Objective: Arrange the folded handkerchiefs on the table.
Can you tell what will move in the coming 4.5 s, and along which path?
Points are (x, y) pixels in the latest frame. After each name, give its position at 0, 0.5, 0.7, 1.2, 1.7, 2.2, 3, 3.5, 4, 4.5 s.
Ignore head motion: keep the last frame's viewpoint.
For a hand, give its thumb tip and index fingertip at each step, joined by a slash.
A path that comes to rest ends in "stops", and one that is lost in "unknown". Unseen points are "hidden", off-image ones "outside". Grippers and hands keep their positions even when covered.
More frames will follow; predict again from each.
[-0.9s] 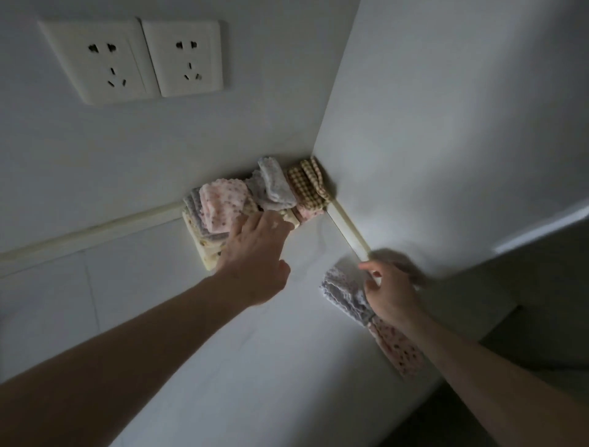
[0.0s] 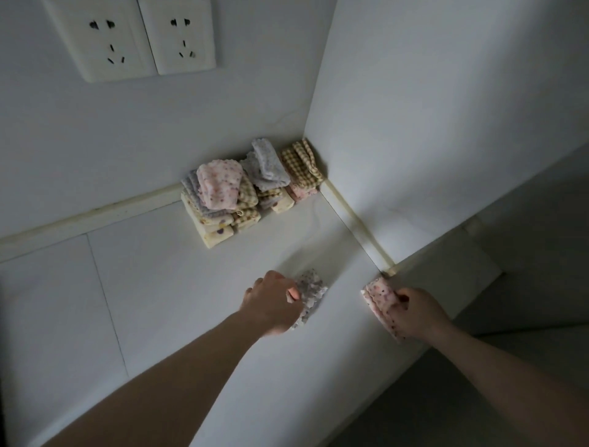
grey dotted folded handkerchief: (308, 293) (281, 239) (264, 188) (265, 162) (280, 156) (271, 148) (308, 143) (298, 154) (292, 158) (302, 162)
pink dotted folded handkerchief: (384, 305) (332, 229) (331, 171) (299, 152) (297, 152) (296, 148) (299, 155) stops
left hand: (299, 300)/(303, 300) (276, 239)/(284, 234) (257, 188)/(263, 177) (250, 159)/(253, 152) (274, 154)/(280, 143) (256, 147)/(264, 131) (281, 162)/(285, 155) (280, 167)/(282, 167) (270, 191)/(275, 161) (277, 178)/(275, 166)
right hand: (387, 300)/(391, 306) (332, 228)/(335, 223) (337, 177)/(334, 167) (307, 150)/(307, 155) (297, 164)/(303, 146) (310, 148)/(307, 147) (318, 142)/(313, 141) (309, 136)/(308, 138) (293, 158)/(292, 162) (318, 166)/(314, 162)

